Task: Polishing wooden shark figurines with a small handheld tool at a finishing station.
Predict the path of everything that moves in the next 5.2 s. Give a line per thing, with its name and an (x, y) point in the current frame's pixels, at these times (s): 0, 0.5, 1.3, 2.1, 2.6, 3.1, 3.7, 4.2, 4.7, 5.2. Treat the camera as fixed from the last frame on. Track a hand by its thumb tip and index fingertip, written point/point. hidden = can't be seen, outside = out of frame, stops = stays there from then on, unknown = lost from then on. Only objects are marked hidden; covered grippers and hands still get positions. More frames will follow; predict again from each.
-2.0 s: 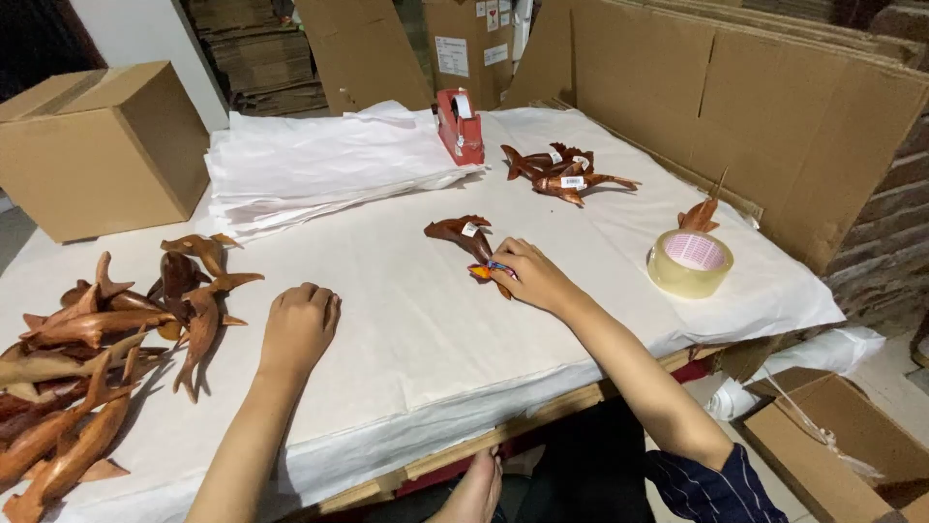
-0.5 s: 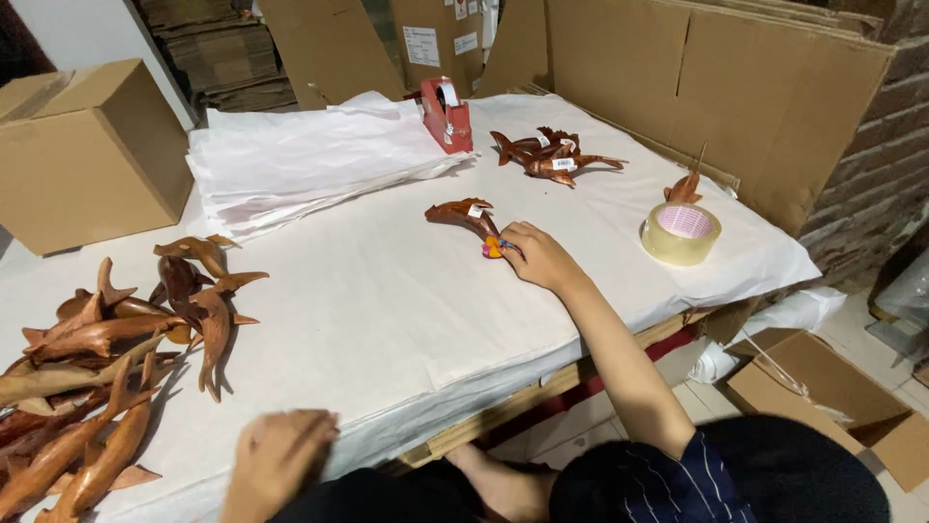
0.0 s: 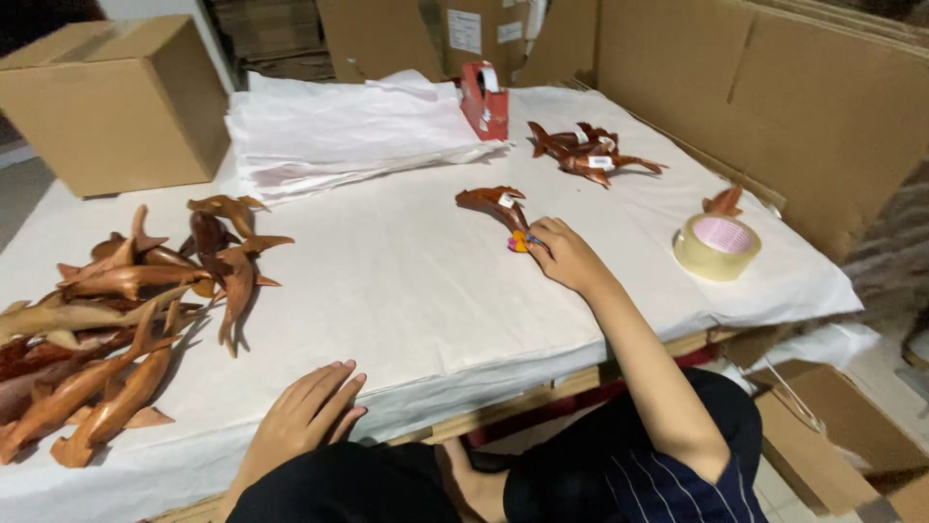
dark wooden whale figurine: (502, 208) (502, 208) (479, 217) (433, 254) (456, 271) (425, 258) (429, 260) (432, 260) (438, 260) (444, 255)
small multicolored polishing cloth: (523, 241) (519, 245) (492, 248) (489, 203) (466, 230) (451, 239) (464, 239) (467, 241) (451, 235) (472, 221)
left hand: (365, 410)/(362, 376) (333, 400)/(346, 380) (431, 251)/(427, 246) (440, 261)/(432, 237) (436, 318)/(424, 275) (393, 274)/(386, 241) (395, 272)/(393, 258) (410, 278)/(395, 264) (430, 270)/(418, 244) (424, 270)/(419, 249)
right hand: (528, 245)/(528, 245) (528, 251)/(524, 241) (485, 256)/(492, 255) (495, 228)/(505, 184) (486, 230)/(461, 226) (463, 246)/(445, 231) (470, 246)/(458, 232) (470, 246)/(461, 230) (466, 249)/(450, 231) (482, 237)/(472, 221)

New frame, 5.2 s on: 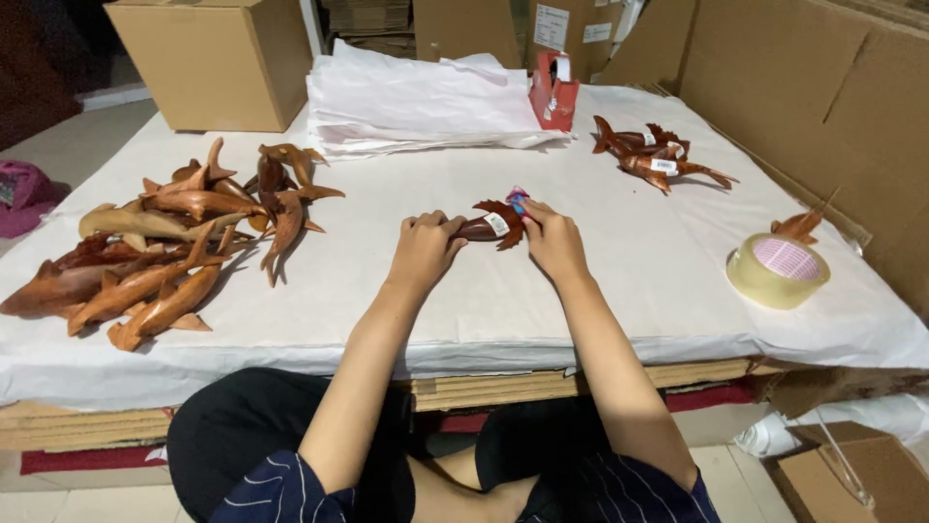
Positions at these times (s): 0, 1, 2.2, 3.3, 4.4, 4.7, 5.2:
small multicolored polishing cloth: (518, 202) (507, 205) (506, 214) (537, 194) (491, 192) (485, 197) (498, 197)
left hand: (462, 241)/(461, 221) (462, 241)/(462, 219) (453, 221)/(448, 206) (468, 263)/(445, 225) (475, 243)/(469, 199) stops
right hand: (525, 219)/(517, 201) (520, 219)/(506, 202) (522, 215)/(513, 207) (547, 194)/(542, 180) (494, 215)/(487, 205) (487, 215)/(478, 207) (499, 215)/(492, 204)

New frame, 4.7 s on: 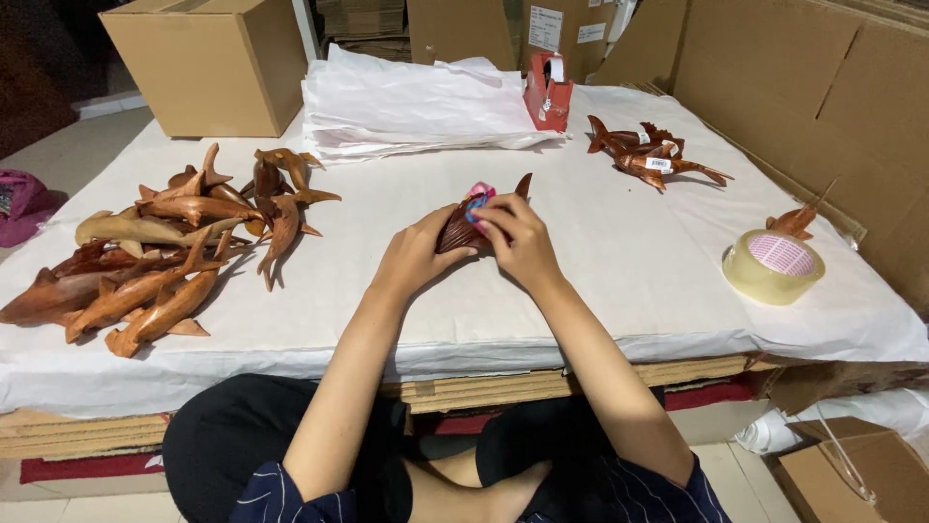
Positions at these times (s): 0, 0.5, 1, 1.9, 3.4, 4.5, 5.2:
dark wooden whale figurine: (464, 230) (468, 226) (476, 229) (460, 208) (459, 207) (457, 224) (459, 223)
small multicolored polishing cloth: (479, 202) (492, 202) (510, 208) (521, 185) (539, 208) (500, 225) (526, 204)
left hand: (471, 251)/(459, 204) (475, 252)/(460, 206) (474, 253)/(473, 212) (456, 220)/(446, 195) (461, 224)/(441, 200) (451, 224)/(432, 218) (459, 235)/(440, 207)
right hand: (481, 220)/(473, 213) (494, 220)/(486, 209) (508, 219)/(501, 206) (520, 200)/(518, 187) (536, 193)/(530, 198) (500, 235)/(493, 221) (524, 203)/(520, 196)

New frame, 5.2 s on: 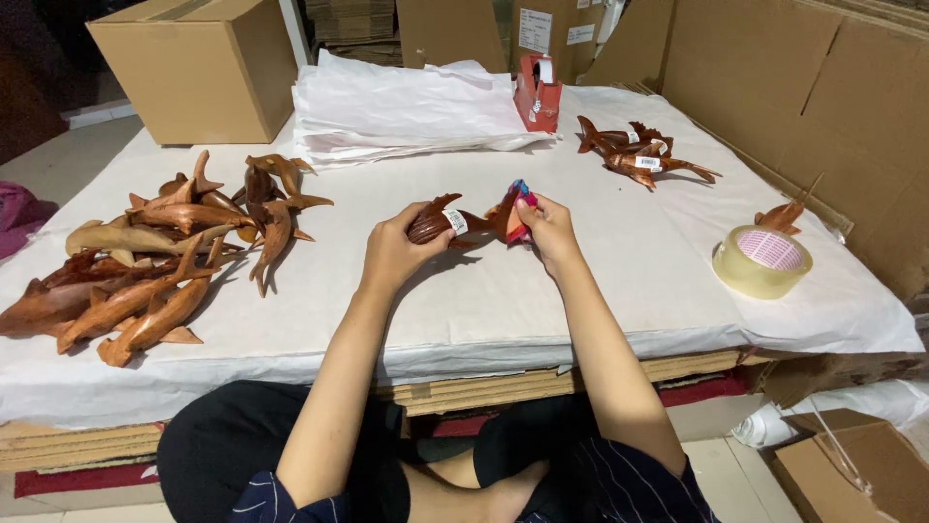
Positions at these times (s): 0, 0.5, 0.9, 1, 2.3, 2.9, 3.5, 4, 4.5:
small multicolored polishing cloth: (520, 203) (528, 203) (550, 192) (538, 195) (477, 223) (479, 224) (509, 202) (486, 219) (451, 232)
left hand: (454, 235)/(434, 207) (452, 232)/(435, 205) (460, 247)/(452, 215) (458, 255)/(459, 216) (462, 242)/(438, 218) (465, 247)/(442, 223) (463, 247)/(441, 222) (452, 240)/(435, 194) (452, 236)/(428, 196)
right hand: (517, 202)/(513, 195) (516, 196)/(518, 200) (556, 184)/(553, 186) (538, 189)/(538, 173) (476, 228)/(474, 215) (477, 225)/(488, 219) (523, 212)/(509, 194) (491, 219)/(482, 201) (459, 240)/(446, 230)

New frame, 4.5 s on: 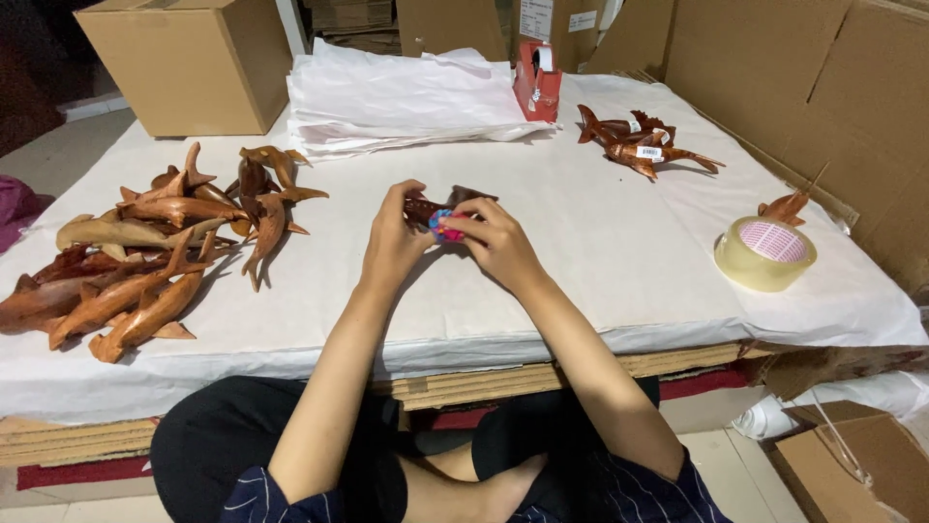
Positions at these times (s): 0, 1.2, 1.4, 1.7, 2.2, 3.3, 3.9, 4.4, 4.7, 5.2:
dark wooden whale figurine: (430, 211) (430, 209) (420, 200) (402, 179) (400, 208) (417, 231) (457, 205) (463, 208) (460, 220) (473, 215)
small multicolored polishing cloth: (446, 225) (459, 210) (470, 204) (524, 189) (509, 194) (463, 195) (518, 181) (510, 195) (462, 217) (448, 229)
left hand: (448, 229)/(422, 188) (459, 230)/(444, 195) (454, 220)/(433, 188) (384, 194)/(365, 185) (377, 176)/(407, 174) (418, 193)/(434, 206) (387, 187)/(447, 209) (454, 230)/(447, 205) (464, 246)/(458, 212) (451, 255)/(445, 205)
right hand: (454, 233)/(440, 223) (454, 214)/(468, 208) (471, 206)/(476, 204) (523, 182)/(519, 174) (495, 193)/(503, 176) (474, 208)/(464, 184) (510, 184)/(521, 171) (506, 198)/(519, 187) (470, 226)/(461, 211) (453, 243)/(443, 231)

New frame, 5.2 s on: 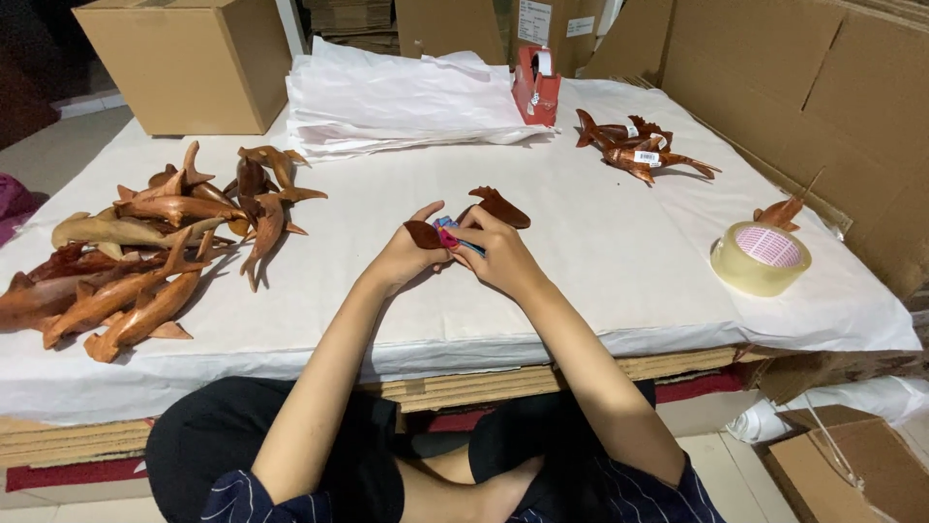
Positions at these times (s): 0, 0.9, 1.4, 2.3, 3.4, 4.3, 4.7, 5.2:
dark wooden whale figurine: (473, 218) (465, 221) (468, 221) (464, 209) (521, 228) (531, 226) (503, 216) (472, 204)
small multicolored polishing cloth: (449, 232) (512, 201) (520, 213) (518, 207) (444, 215) (453, 226) (460, 212) (542, 183)
left hand: (452, 258)/(446, 208) (456, 245)/(456, 218) (454, 246)/(451, 221) (445, 224)/(438, 208) (457, 238)/(467, 234) (461, 251)/(461, 252) (465, 236)/(456, 236) (425, 207)/(421, 194)
right hand: (453, 246)/(444, 234) (515, 213)/(520, 205) (520, 222)/(524, 218) (504, 215)/(512, 195) (457, 227)/(444, 221) (450, 228)/(448, 206) (461, 219)/(465, 207) (547, 190)/(547, 183)

